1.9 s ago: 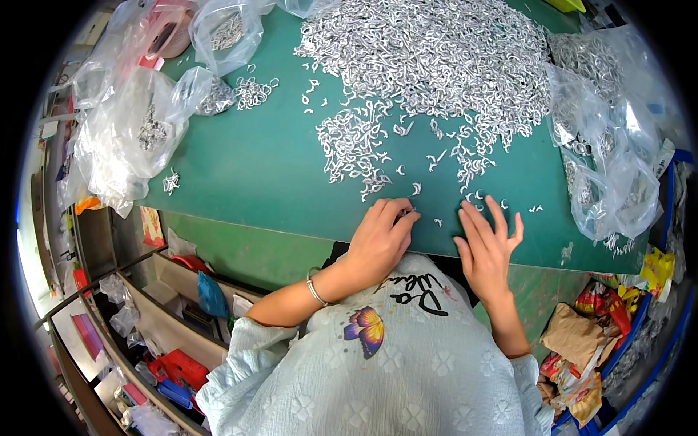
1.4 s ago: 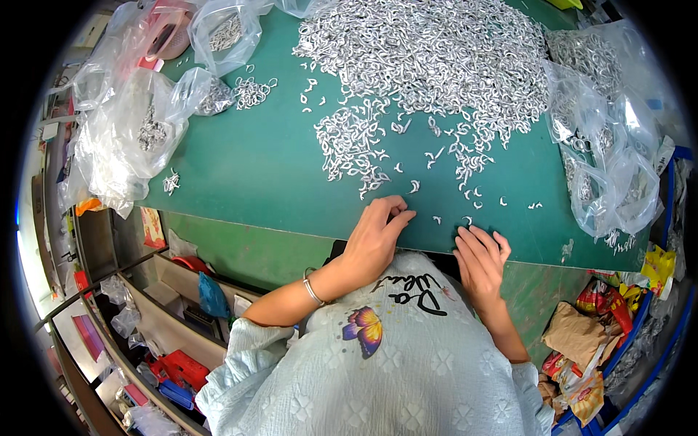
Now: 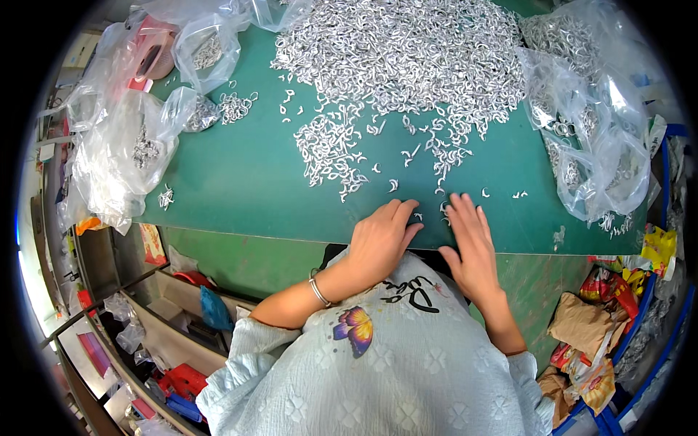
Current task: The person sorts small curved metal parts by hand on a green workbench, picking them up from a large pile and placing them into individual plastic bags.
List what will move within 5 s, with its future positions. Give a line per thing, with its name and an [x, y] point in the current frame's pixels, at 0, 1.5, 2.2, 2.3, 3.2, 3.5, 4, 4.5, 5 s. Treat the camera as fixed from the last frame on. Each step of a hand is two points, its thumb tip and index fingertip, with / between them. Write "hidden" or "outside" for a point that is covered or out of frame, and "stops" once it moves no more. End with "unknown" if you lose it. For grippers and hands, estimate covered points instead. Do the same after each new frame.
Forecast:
left hand: [418, 226]/[416, 207] [415, 222]/[418, 211] [440, 229]/[435, 209] [440, 229]/[434, 208] [433, 230]/[433, 215] [433, 228]/[433, 208] [430, 222]/[433, 207] [413, 217]/[423, 201] [434, 182]/[433, 172]
right hand: [445, 243]/[456, 201] [453, 245]/[452, 207] [481, 235]/[502, 195] [470, 236]/[487, 194] [460, 237]/[468, 197] [454, 241]/[464, 200] [478, 254]/[492, 222] [453, 222]/[470, 175] [438, 251]/[456, 197]

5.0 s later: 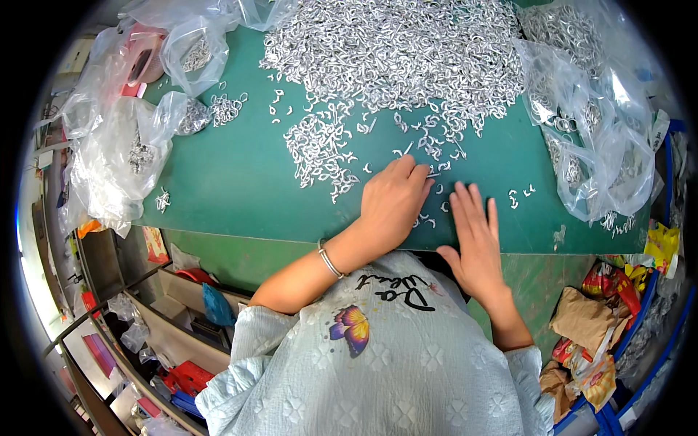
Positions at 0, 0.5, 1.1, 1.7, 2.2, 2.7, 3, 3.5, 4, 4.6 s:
handful of small curved metal parts: hidden [394, 185] [435, 214] [457, 209] hidden hidden hidden hidden hidden hidden
left hand: [428, 181]/[427, 170] [393, 162]/[417, 159] [422, 179]/[453, 186] [440, 180]/[471, 183] [439, 173]/[468, 171] [393, 194]/[405, 178] [415, 229]/[421, 206] [431, 189]/[432, 178] [405, 188]/[409, 172] [394, 208]/[402, 196]
right hand: [434, 250]/[452, 195] [457, 228]/[467, 187] [431, 222]/[435, 202] [458, 215]/[457, 204] [509, 188]/[509, 183] [585, 160]/[588, 147] [457, 231]/[457, 210] [456, 201]/[460, 185] [459, 194]/[463, 187] [456, 215]/[455, 205]

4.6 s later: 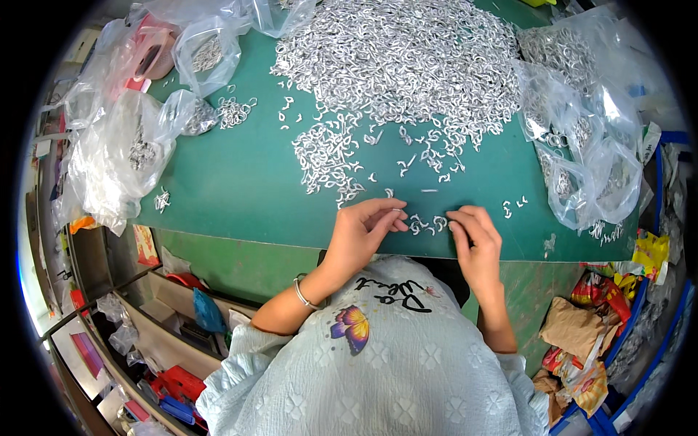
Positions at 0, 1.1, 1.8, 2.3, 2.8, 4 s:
left hand: [396, 216]/[404, 205] [351, 164]/[358, 159] [300, 147]/[305, 138] [420, 186]/[426, 180] [559, 188]/[566, 177] [426, 249]/[439, 228]
right hand: [453, 224]/[453, 214] [477, 211]/[474, 204] [473, 210]/[472, 203] [466, 211]/[466, 204] [461, 212]/[467, 199] [461, 219]/[458, 209]

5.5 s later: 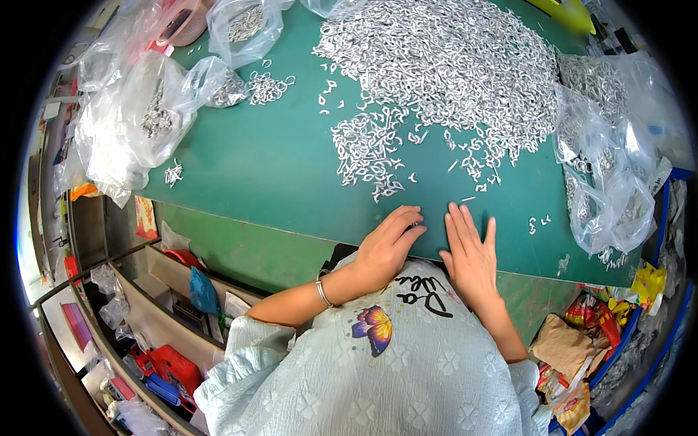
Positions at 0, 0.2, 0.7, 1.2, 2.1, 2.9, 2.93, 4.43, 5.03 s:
small bunch of curved metal parts: [414, 226] [412, 225] [319, 195] [278, 151] [265, 159] stops
left hand: [407, 241]/[422, 228] [403, 241]/[419, 227] [326, 204]/[332, 197] [281, 154]/[280, 140] [339, 179]/[345, 158] [421, 214]/[433, 189] [425, 209]/[436, 184] [434, 244]/[448, 224] [422, 222]/[433, 199]
right hand: [442, 253]/[448, 214] [471, 263]/[493, 221] [465, 232]/[481, 188] [489, 227]/[516, 190] [502, 195]/[509, 178] [465, 232]/[470, 196] [462, 233]/[468, 196] [458, 232]/[471, 189] [459, 231]/[471, 192]

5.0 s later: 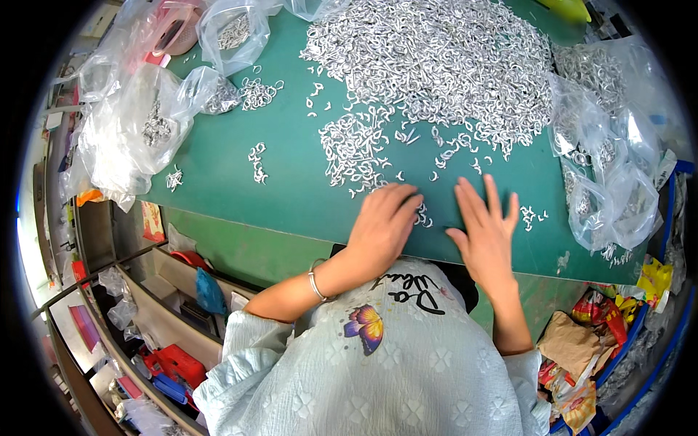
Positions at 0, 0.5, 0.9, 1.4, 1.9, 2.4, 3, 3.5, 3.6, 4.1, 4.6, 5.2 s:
thin straight metal pin: [450, 200] [450, 200] [450, 200] [450, 200] [450, 200] [450, 200] [390, 203] [407, 222] [407, 221] [404, 226] [393, 202] [393, 202]
left hand: [412, 221]/[422, 197] [403, 229]/[409, 209] [400, 224]/[410, 206] [396, 217]/[408, 203] [391, 215]/[400, 198] [390, 218]/[400, 201] [394, 220]/[395, 209] [404, 227]/[406, 217] [403, 228]/[404, 217] [401, 230]/[399, 222] [377, 207]/[379, 194] [356, 185]/[369, 172]
right hand: [452, 229]/[463, 188] [442, 244]/[450, 207] [436, 245]/[441, 217] [443, 238]/[443, 220] [471, 237]/[479, 213] [434, 251]/[439, 225] [437, 225]/[439, 198] [431, 241]/[430, 208] [430, 255]/[430, 217] [419, 260]/[418, 215] [437, 239]/[437, 217] [447, 222]/[443, 210]

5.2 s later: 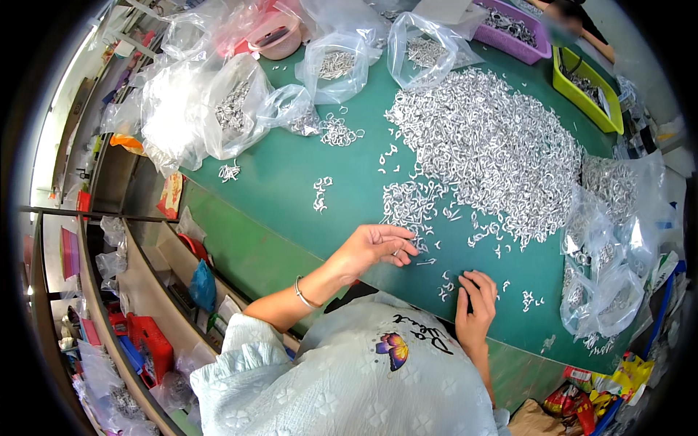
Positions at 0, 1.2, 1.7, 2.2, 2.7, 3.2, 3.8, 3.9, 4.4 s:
small bunch of curved metal parts: [321, 193] [321, 193] [321, 193] [321, 193] [321, 193] [324, 194] [306, 195] [303, 195] [299, 197]
thin straight metal pin: [425, 263] [431, 262] [383, 208] [335, 157] [317, 159] [343, 177] stops
small bunch of curved metal parts: [446, 287] [446, 287] [446, 287] [446, 287] [446, 287] [446, 287] [446, 287] [446, 286] [418, 277]
left hand: [400, 241]/[412, 232] [424, 270]/[427, 260] [409, 235]/[413, 226] [329, 159]/[330, 154] [313, 163]/[313, 159] [337, 194]/[336, 180] [316, 200]/[312, 188] [312, 195]/[306, 183] [364, 248]/[371, 233]
right hand: [462, 290]/[462, 280] [468, 287]/[467, 280] [471, 287]/[470, 280] [474, 286]/[471, 278] [475, 286]/[472, 278] [475, 286]/[472, 278] [444, 302]/[459, 277] [438, 301]/[451, 276] [416, 297]/[421, 277]

